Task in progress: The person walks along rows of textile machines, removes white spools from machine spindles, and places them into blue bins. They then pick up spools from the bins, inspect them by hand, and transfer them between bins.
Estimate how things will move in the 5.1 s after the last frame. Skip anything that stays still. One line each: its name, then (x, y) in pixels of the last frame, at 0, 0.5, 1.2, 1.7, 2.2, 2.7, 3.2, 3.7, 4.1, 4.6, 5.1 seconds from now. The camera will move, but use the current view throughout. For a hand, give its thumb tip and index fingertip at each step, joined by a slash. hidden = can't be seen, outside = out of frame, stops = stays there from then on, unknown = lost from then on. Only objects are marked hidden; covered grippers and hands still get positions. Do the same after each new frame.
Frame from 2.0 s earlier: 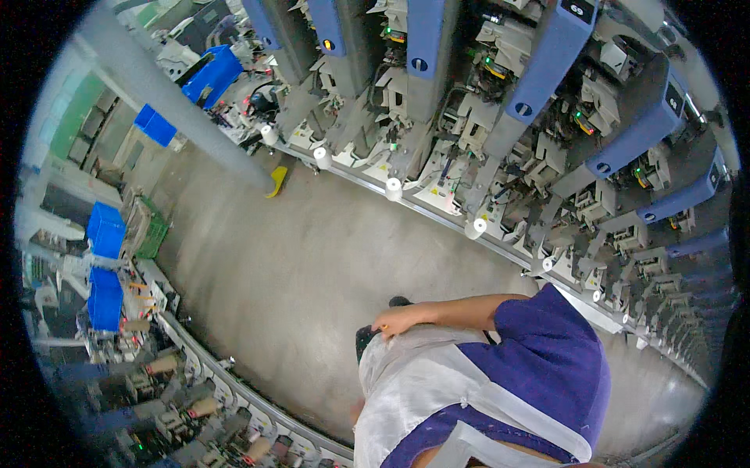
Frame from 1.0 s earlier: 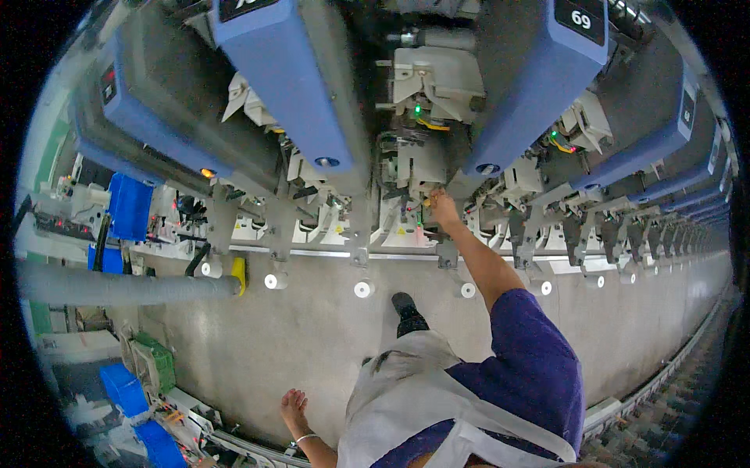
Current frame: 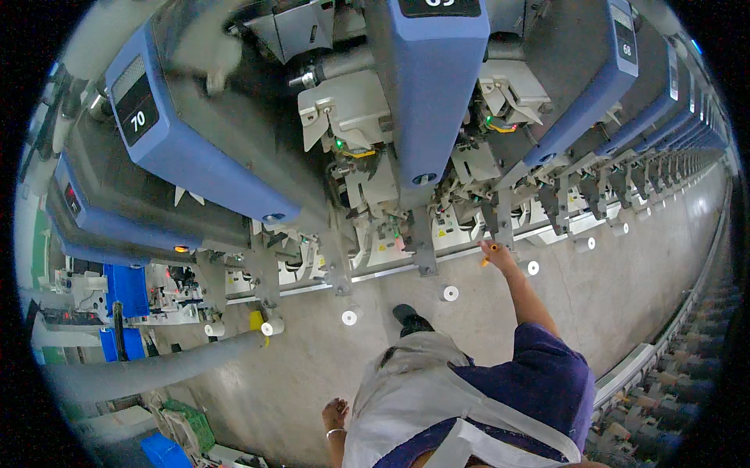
empty orange bobbin tube: (487, 256) (478, 200) (494, 277) (477, 339) (456, 291) (437, 252) (413, 274) (384, 390) (378, 412) (315, 410) (297, 399)
left hand: (338, 399)/(339, 395) (335, 405)/(339, 403) (344, 401)/(346, 397) (348, 428)/(349, 424) (322, 454)/(328, 454) (360, 429)/(367, 431) (354, 428)/(361, 428) (349, 423)/(353, 422) (335, 416)/(337, 416) (313, 441)/(317, 440) (297, 424)/(302, 424)
right hand: (481, 243)/(480, 245) (485, 197)/(485, 197) (482, 261)/(484, 263) (465, 323)/(467, 324) (428, 317)/(431, 318) (418, 247)/(417, 238) (386, 287)/(386, 285) (360, 370)/(359, 374) (347, 407)/(345, 398) (308, 415)/(311, 406) (294, 408)/(300, 402)

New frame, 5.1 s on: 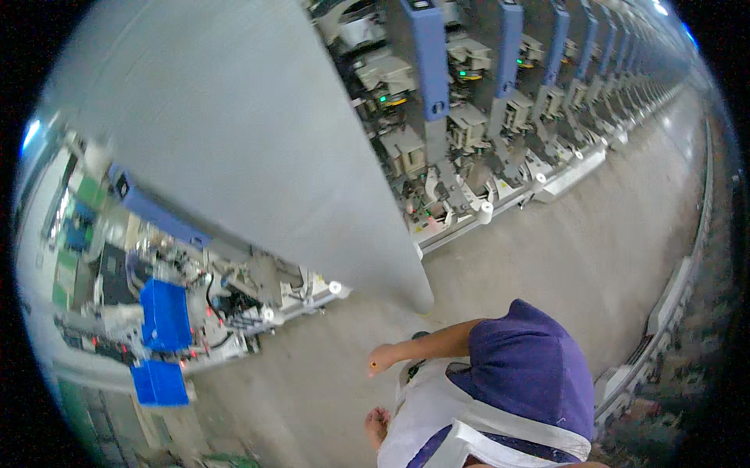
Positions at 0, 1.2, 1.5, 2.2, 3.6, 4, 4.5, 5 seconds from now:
empty orange bobbin tube: (373, 366) (420, 317) (376, 324) (298, 202) (335, 232) (326, 231) (328, 232) (315, 236)
left hand: (374, 410)/(379, 409) (368, 405)/(372, 404) (351, 411)/(356, 412) (235, 315)/(239, 316) (157, 76)/(157, 75) (158, 90)/(155, 92) (158, 103)/(159, 108) (153, 151)/(157, 159)
right hand: (371, 377)/(376, 371) (405, 316)/(411, 311) (358, 316)/(363, 317) (287, 204)/(298, 203) (318, 200)/(319, 206) (309, 199)/(310, 207) (312, 203)/(313, 209) (299, 206)/(299, 213)

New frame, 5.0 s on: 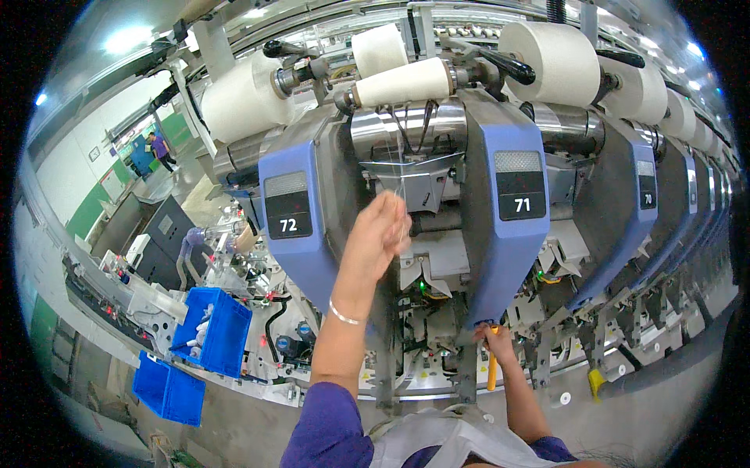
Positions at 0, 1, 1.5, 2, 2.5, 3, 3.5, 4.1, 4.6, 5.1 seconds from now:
empty orange bobbin tube: (492, 366) (450, 343) (523, 375) (519, 363) (515, 289) (429, 418) (271, 453) (214, 462) (175, 460) (167, 465)
left hand: (395, 197)/(396, 217) (382, 415)/(382, 413) outside outside (154, 465)/(123, 440) outside outside outside outside outside
right hand: (485, 327)/(479, 332) (415, 324)/(408, 324) (497, 338)/(498, 339) (496, 321)/(501, 320) (499, 290)/(505, 282) (412, 414)/(426, 414) (254, 451)/(265, 453) (211, 465)/(217, 466) (172, 461)/(179, 463) (154, 442)/(157, 442)

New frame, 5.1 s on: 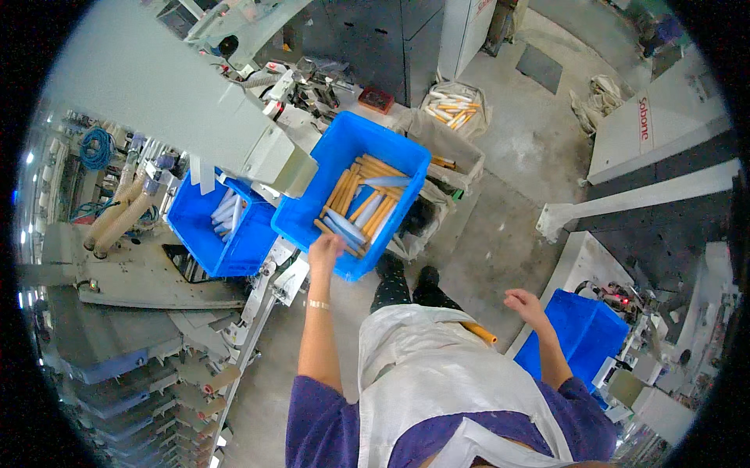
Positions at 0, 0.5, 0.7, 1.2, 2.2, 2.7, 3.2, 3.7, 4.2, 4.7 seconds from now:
bunch of white yarn bobbins: (345, 229) (338, 233) (339, 233) (381, 247) (312, 277) (326, 250) (370, 170) (361, 201) (341, 186) (408, 259)
white yarn bobbin with orange tube: (369, 209) (369, 209) (369, 209) (369, 209) (365, 225) (361, 246) (442, 218) (489, 284) (500, 218) (419, 213)
left hand: (335, 238)/(338, 241) (354, 229)/(345, 218) (355, 253)/(357, 244) (399, 234)/(399, 227) (283, 264)/(289, 261) (345, 256)/(339, 253) (384, 180)/(378, 173) (386, 210)/(384, 202) (339, 176)/(330, 173) (375, 205)/(389, 188)
right hand: (509, 299)/(507, 294) (497, 367)/(490, 365) (492, 341)/(488, 341) (484, 355)/(483, 354) (364, 218)/(359, 213) (361, 245)/(360, 237) (451, 232)/(447, 232) (489, 298)/(483, 295) (501, 241)/(502, 226) (451, 240)/(431, 220)

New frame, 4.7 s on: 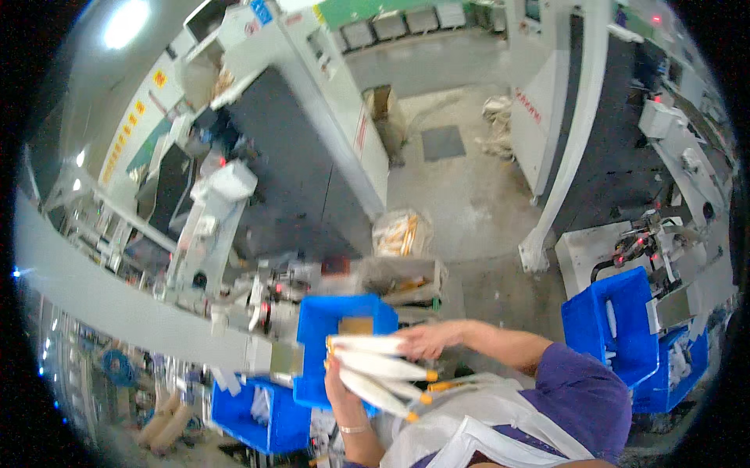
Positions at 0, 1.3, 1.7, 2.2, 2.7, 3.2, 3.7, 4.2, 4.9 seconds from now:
bunch of white yarn bobbins: (381, 379) (319, 386) (330, 385) (337, 388) (339, 394) (341, 393) (350, 375) (355, 368) (353, 375)
white yarn bobbin with orange tube: (375, 345) (323, 352) (337, 355) (341, 352) (346, 363) (347, 361) (345, 334) (362, 330) (371, 334)
left hand: (331, 357)/(340, 342) (267, 383)/(279, 368) (281, 382)/(294, 369) (292, 382)/(305, 369) (291, 388)/(305, 380) (294, 386)/(308, 374) (308, 351)/(322, 342) (310, 337)/(323, 330) (311, 347)/(325, 338)
right hand: (402, 351)/(386, 345) (427, 304)/(435, 314) (374, 362)/(360, 347) (376, 369)/(364, 347) (383, 354)/(378, 351) (391, 366)/(395, 360) (350, 348)/(348, 335) (418, 333)/(409, 326) (412, 342)/(399, 358)

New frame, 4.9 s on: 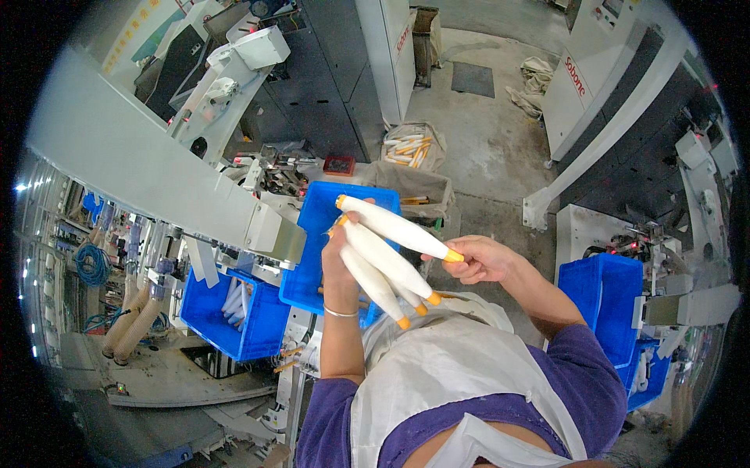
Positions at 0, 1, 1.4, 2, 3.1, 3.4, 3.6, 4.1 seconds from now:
bunch of white yarn bobbins: (380, 269) (381, 250) (394, 253) (379, 244) (381, 236) (388, 233) stops
white yarn bobbin with orange tube: (397, 228) (394, 209) (413, 214) (388, 199) (386, 189) (394, 187) (387, 187) (392, 182)
left hand: (336, 225)/(354, 218) (334, 202)/(352, 197) (355, 198)/(371, 195) (323, 204)/(339, 194) (322, 200)/(336, 188) (332, 194)/(345, 183) (324, 200)/(338, 186) (328, 203)/(342, 181)
right hand: (451, 243)/(431, 259) (511, 234)/(515, 246) (467, 236)/(462, 228) (542, 234)/(539, 233) (527, 217)/(528, 229) (508, 214)/(508, 229) (579, 189)/(573, 197) (469, 254)/(456, 240)

